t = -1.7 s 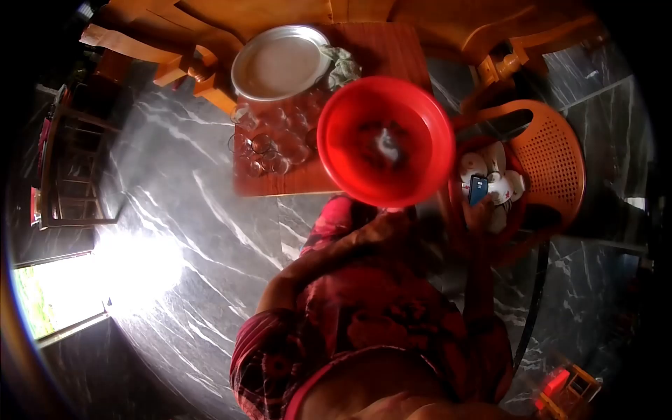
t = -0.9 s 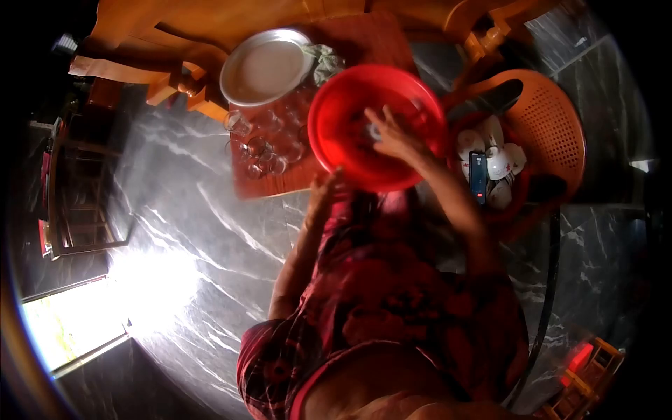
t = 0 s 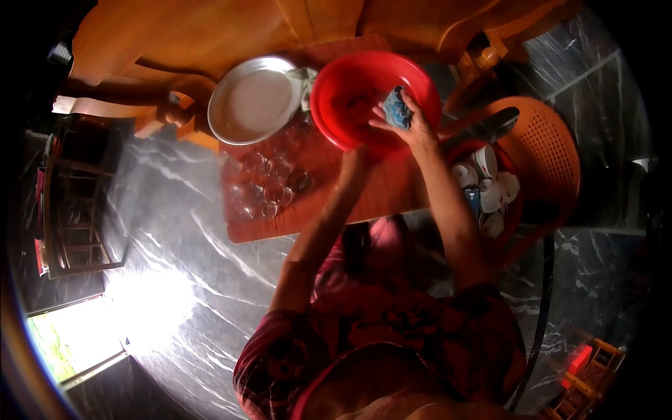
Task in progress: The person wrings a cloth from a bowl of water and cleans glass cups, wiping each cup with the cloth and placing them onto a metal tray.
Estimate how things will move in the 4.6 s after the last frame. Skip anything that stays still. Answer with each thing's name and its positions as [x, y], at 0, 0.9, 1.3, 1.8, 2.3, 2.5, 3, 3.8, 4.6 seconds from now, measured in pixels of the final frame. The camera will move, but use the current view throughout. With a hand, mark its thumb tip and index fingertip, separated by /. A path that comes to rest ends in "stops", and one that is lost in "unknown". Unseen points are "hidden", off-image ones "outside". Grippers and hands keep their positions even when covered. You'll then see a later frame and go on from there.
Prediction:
red plastic bowl: [375, 105] [368, 76] stops
blue patterned cloth: [397, 108] [375, 85] [373, 84] [373, 84] [382, 86] [410, 82] [474, 160] [393, 212] [413, 185]
round metal tray: [255, 100] [255, 98] [255, 101] [249, 97] [224, 118] [269, 152] [394, 209] [388, 201] [388, 201]
clear glass cup: [300, 182] [300, 182] [300, 182] [300, 182] [300, 182] [300, 182] [300, 182] [302, 183] [343, 221]
left hand: [367, 149]/[371, 144] [229, 112]/[223, 115] [215, 122]/[209, 110] [207, 123]/[207, 118] [175, 156]/[177, 154] [206, 190]/[209, 189] [341, 217]/[343, 221] [310, 194]/[297, 183] [337, 233]/[343, 216]
right hand: [403, 94]/[395, 93] [376, 63]/[374, 72] [376, 64]/[374, 73] [379, 64]/[378, 71] [388, 68]/[383, 70] [424, 65]/[413, 64] [486, 143]/[478, 138] [409, 195]/[395, 186] [421, 171]/[421, 162]

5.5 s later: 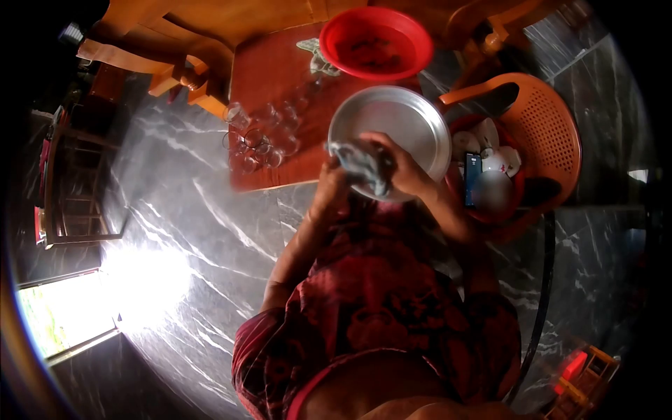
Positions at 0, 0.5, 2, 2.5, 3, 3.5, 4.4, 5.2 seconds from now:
blue patterned cloth: [362, 165] [379, 163] [389, 216] [410, 206] [401, 189] [376, 176] [379, 182] [386, 215]
round metal tray: [390, 141] [390, 141] [390, 141] [388, 142] [372, 140] stops
clear glass cup: [352, 160] [369, 162] [391, 187] [418, 189] [385, 182] [367, 179] [370, 187] [384, 188]
left hand: [358, 161]/[361, 152] [367, 158]/[361, 150] [389, 178]/[381, 165] [337, 152]/[321, 148] [358, 168]/[349, 166] [371, 172]/[362, 159] [365, 173]/[365, 169] [378, 175]/[371, 159]
right hand: [370, 167]/[366, 143] [370, 159]/[374, 156] [380, 188]/[373, 181] [416, 184]/[400, 182] [394, 182]/[393, 175] [371, 174]/[377, 166] [381, 184]/[379, 170] [383, 183]/[377, 181]

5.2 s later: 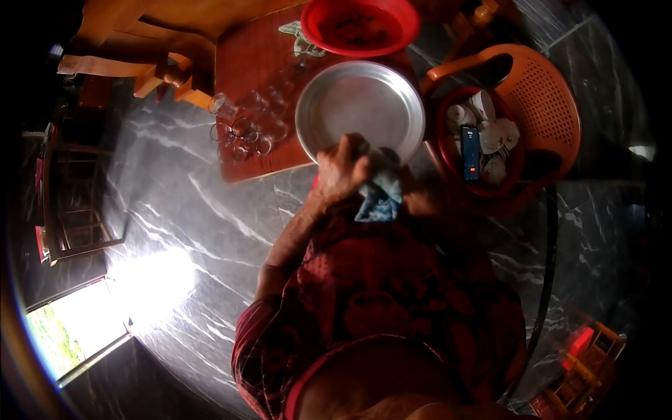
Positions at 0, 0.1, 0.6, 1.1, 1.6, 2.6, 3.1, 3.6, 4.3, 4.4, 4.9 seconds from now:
blue patterned cloth: [379, 195] [381, 193] [373, 172] [387, 185] [386, 181] [394, 160] [401, 184] [408, 179] [399, 164] [396, 171] [406, 185]
clear glass cup: [376, 167] [377, 167] [364, 169] [385, 162] [363, 165] [373, 172] [366, 186] [378, 178] [376, 179] stops
left hand: [367, 153]/[360, 137] [365, 152]/[359, 139] [362, 151]/[370, 160] [380, 155]/[368, 143] [344, 144]/[350, 148] [367, 160]/[367, 158] [353, 165]/[372, 168] [384, 185]/[378, 150] [364, 163]/[382, 170] [363, 160]/[379, 174] [363, 166]/[382, 174]
right hand: [374, 161]/[368, 160] [375, 162]/[370, 162] [377, 167]/[376, 155] [379, 156]/[373, 151] [375, 166]/[374, 175] [390, 156]/[386, 146] [386, 192]/[382, 172] [394, 176]/[398, 161] [411, 168]/[408, 145] [405, 175]/[399, 150] [416, 177]/[407, 158]

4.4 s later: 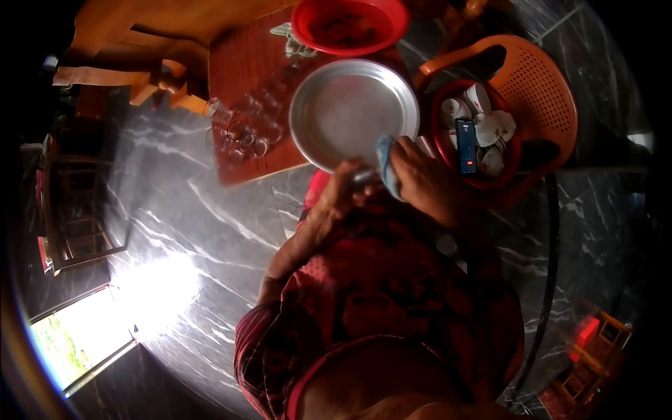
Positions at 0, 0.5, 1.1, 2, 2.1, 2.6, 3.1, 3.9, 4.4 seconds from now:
blue patterned cloth: [388, 166] [400, 180] [388, 195] [378, 174] [380, 169] [385, 208] [370, 180] [390, 198] hidden
clear glass cup: [368, 176] [370, 180] [377, 176] [373, 170] [375, 166] [379, 176] [366, 176] [376, 173] [393, 190]
left hand: [356, 157]/[373, 170] [356, 163]/[376, 170] [383, 184]/[368, 160] [366, 170]/[365, 156] [370, 164]/[366, 153] [382, 186]/[369, 157] [357, 153]/[371, 167] [377, 165]/[373, 161] [390, 168]/[393, 172]
right hand: [398, 170]/[391, 145] [409, 172]/[399, 153] [371, 180]/[377, 169] [383, 162]/[386, 160] [383, 165]/[386, 156] [371, 184]/[367, 175] [382, 169]/[382, 164] [377, 173]/[377, 161] [461, 146]/[483, 136]

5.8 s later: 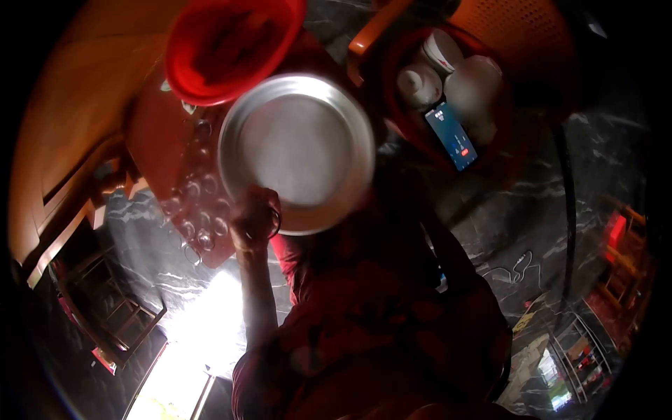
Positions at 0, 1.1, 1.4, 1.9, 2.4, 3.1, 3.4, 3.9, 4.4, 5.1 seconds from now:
clear glass cup: [264, 218] [292, 173] [291, 186] [289, 196] [213, 225] stops
smartphone: [450, 136] [450, 136] [450, 136] [447, 129] [452, 137] [408, 231] [409, 225] [405, 236] [410, 244] [410, 254]
left hand: [237, 199]/[261, 191] [265, 189]/[283, 167] [294, 191]/[278, 176] [301, 198]/[277, 182] [377, 213]/[363, 195] [398, 199]/[400, 180] [367, 187]/[393, 187] [351, 194]/[383, 189] [366, 201]/[397, 200] [372, 205]/[404, 202]
right hand: [402, 177]/[408, 171] [397, 193]/[400, 189] [448, 192]/[446, 187] [441, 157]/[470, 126] [449, 163]/[455, 142] [411, 243]/[419, 216] [436, 236]/[433, 222] [444, 243]/[436, 227] [442, 242]/[432, 220] [435, 258]/[423, 224]

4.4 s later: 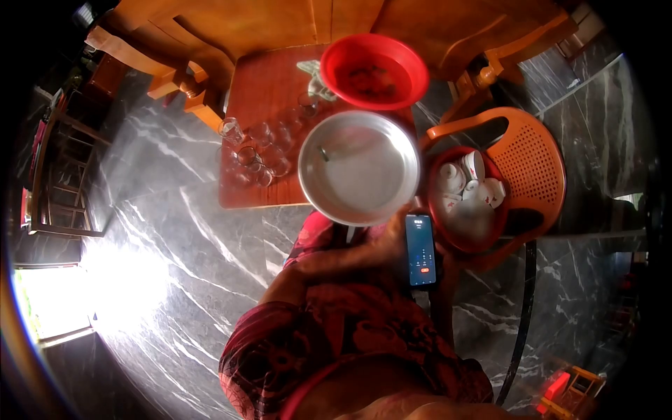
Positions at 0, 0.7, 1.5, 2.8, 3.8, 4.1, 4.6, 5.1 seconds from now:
left hand: [410, 203]/[426, 213] [412, 207]/[429, 218] [411, 212]/[426, 220] [413, 211]/[431, 219] [410, 209]/[428, 222] [414, 217]/[428, 221] [413, 215]/[427, 220] [413, 209]/[428, 216]

